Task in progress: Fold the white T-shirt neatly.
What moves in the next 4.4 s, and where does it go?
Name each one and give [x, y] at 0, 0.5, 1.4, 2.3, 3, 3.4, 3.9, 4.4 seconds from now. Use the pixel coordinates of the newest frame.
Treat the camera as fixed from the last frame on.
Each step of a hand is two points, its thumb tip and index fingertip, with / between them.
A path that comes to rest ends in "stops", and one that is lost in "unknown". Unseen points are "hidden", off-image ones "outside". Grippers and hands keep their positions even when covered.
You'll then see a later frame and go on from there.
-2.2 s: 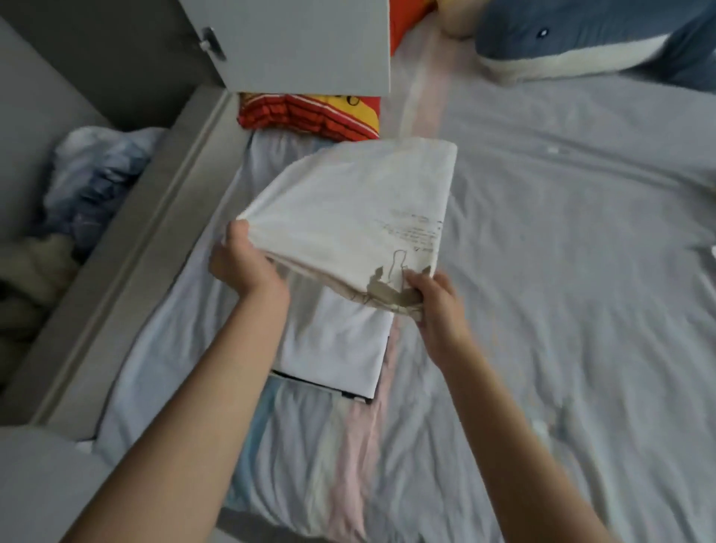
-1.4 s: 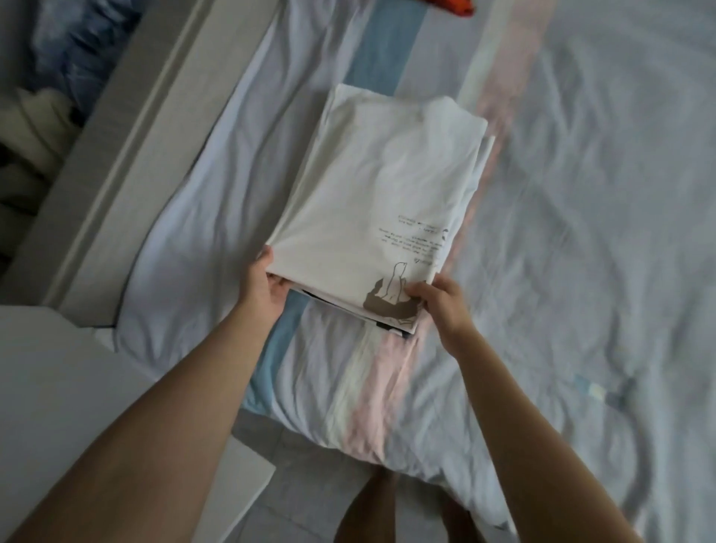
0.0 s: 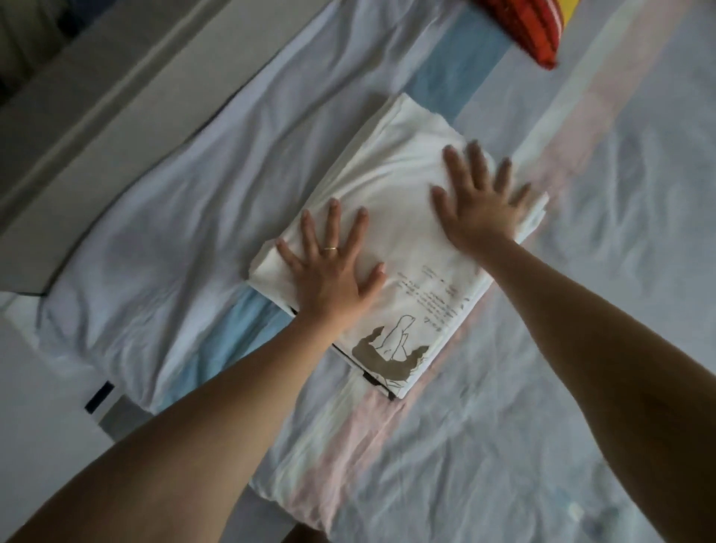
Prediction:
white T-shirt with brown print: [401, 244] [394, 258] stops
left hand: [380, 265]/[359, 212] [373, 255]/[349, 203] [525, 512]/[539, 438] outside/[708, 529] unknown
right hand: [431, 189]/[449, 151] [403, 126]/[423, 100] outside/[593, 486] outside unknown

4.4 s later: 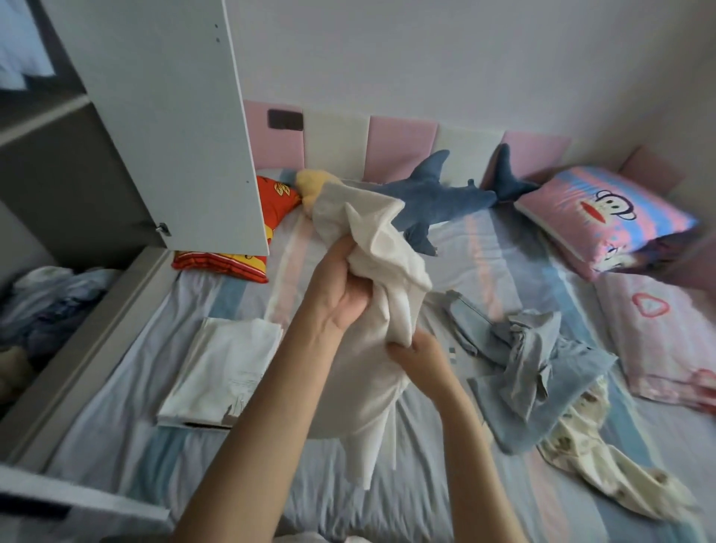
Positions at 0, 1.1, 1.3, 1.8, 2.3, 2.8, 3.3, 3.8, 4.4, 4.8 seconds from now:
white T-shirt with pink lettering: [375, 325] [375, 394] [392, 406] [412, 381] [411, 371] [401, 390] [401, 388] [386, 378] [395, 374] [404, 367]
left hand: [362, 227]/[379, 227] [376, 365]/[388, 340] [372, 367]/[366, 363] [348, 373]/[335, 366] [310, 324]/[305, 329] [312, 344]/[305, 341] [303, 319]/[283, 323] [296, 297]/[287, 294] [293, 298]/[287, 298] [277, 275]/[288, 271]
right hand: [390, 348]/[391, 349] [398, 325]/[388, 307] [433, 321]/[429, 298] [509, 307]/[513, 298] [511, 325]/[516, 345] [542, 331]/[560, 377] [555, 336]/[543, 342] [532, 323]/[526, 343] [523, 335]/[523, 339] [568, 321]/[568, 322]

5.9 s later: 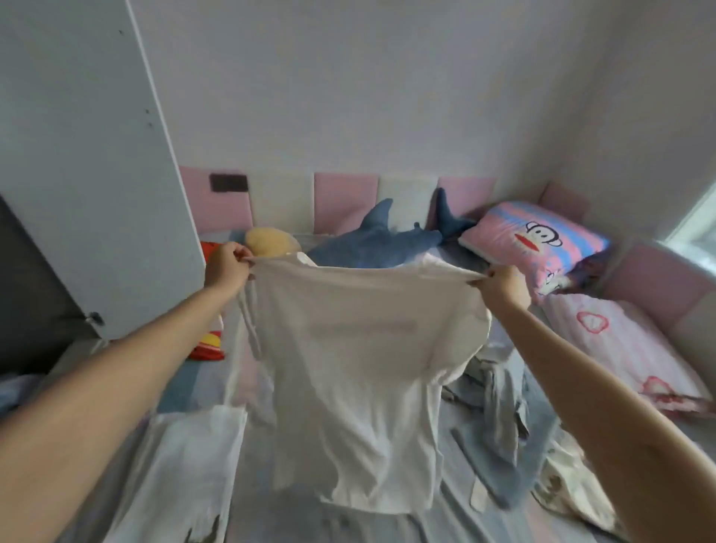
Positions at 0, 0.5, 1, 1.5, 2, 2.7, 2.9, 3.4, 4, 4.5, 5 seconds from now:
white T-shirt with pink lettering: [360, 375] [357, 272] [331, 385] [335, 461] [336, 457] [336, 457] [336, 457] [339, 433] [339, 386] [339, 386] [329, 412]
left hand: [244, 254]/[248, 252] [219, 244]/[230, 242] [231, 470]/[246, 466] outside [331, 518]/[331, 488] [325, 370]/[316, 351] [325, 369]/[316, 350] [323, 370]/[316, 351] [325, 369]/[316, 351] [318, 366]/[315, 354] [262, 352]/[261, 352]
right hand: [470, 274]/[482, 283] [469, 270]/[472, 265] [433, 454]/[424, 450] outside [358, 508]/[356, 481] [348, 357]/[356, 343] [370, 353]/[378, 342] [410, 355]/[410, 351] [378, 350]/[387, 338] [327, 366]/[334, 353] [326, 366]/[333, 352]

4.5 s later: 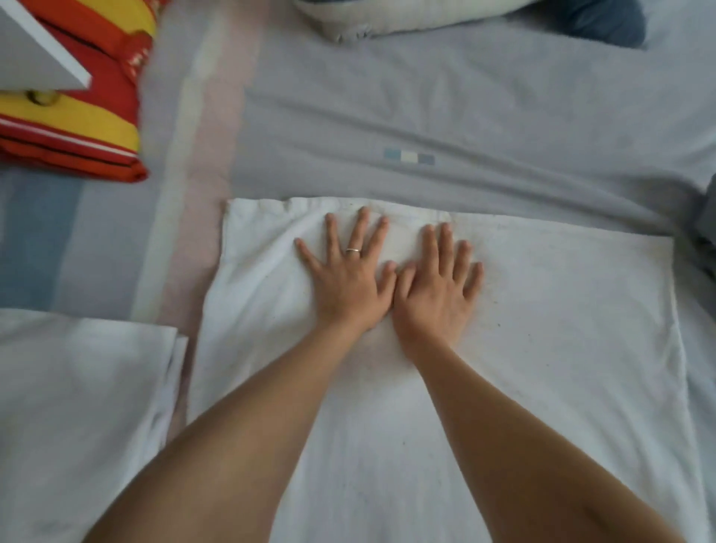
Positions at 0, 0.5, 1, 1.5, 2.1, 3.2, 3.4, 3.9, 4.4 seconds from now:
white T-shirt with pink lettering: [459, 392] [402, 383] [407, 393] [407, 393] [407, 393] [397, 482] [405, 498] [381, 467] [389, 503]
left hand: [384, 265]/[378, 224] [235, 206]/[234, 206] [279, 254]/[284, 212] [265, 234]/[236, 182] [304, 540]/[293, 464] outside outside outside outside
right hand: [410, 269]/[432, 230] [407, 266]/[431, 227] [409, 266]/[431, 228] [402, 255]/[430, 214] outside outside outside outside outside

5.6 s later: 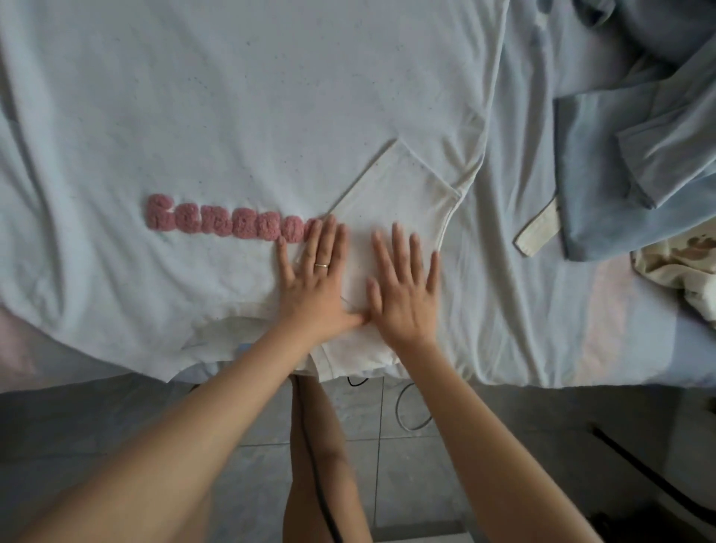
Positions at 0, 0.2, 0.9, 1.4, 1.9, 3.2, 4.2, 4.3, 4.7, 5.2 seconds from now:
white T-shirt with pink lettering: [252, 146] [252, 146] [263, 115] [180, 102] [227, 106] [270, 153] [270, 153] [270, 153] [269, 165] [273, 116]
left hand: [377, 310]/[335, 225] [379, 319]/[336, 223] outside outside [107, 296]/[76, 231] [125, 343]/[98, 294] [55, 347]/[129, 299] [50, 342]/[127, 302] [70, 324]/[74, 346] outside
right hand: [377, 268]/[393, 224] [395, 310]/[420, 272] [164, 238]/[116, 181] [109, 253]/[50, 169] [183, 171]/[157, 176] [142, 193]/[123, 129] [392, 356]/[373, 306] [407, 351]/[373, 308] [421, 333]/[410, 342] [502, 120]/[482, 105]

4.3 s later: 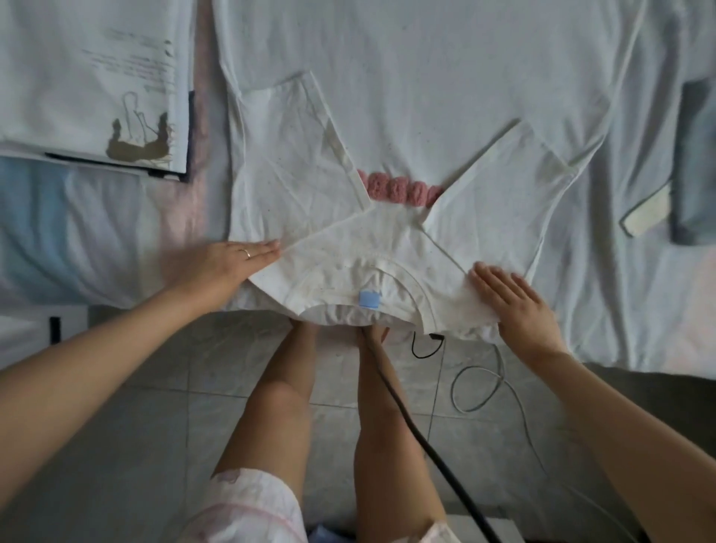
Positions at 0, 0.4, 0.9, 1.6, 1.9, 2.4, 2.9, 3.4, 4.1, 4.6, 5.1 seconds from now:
white T-shirt with pink lettering: [414, 134] [416, 134] [421, 91] [425, 72] [422, 80] [426, 59] [430, 48] [425, 43] [405, 25] [330, 12] [338, 3]
left hand: [216, 272]/[275, 245] [252, 252]/[258, 269] [237, 27]/[244, 40] outside outside [264, 96]/[244, 96] [277, 90]/[248, 93] [224, 98]/[223, 112] [213, 118]/[231, 109] [240, 91]/[245, 96] [218, 94]/[215, 103]
right hand: [510, 312]/[478, 272] [531, 293]/[516, 303] [652, 97]/[644, 80] outside outside [510, 152]/[531, 113] [569, 155]/[604, 174] [595, 210]/[591, 214] [553, 67]/[525, 90] [258, 112]/[245, 92] [417, 155]/[424, 92]

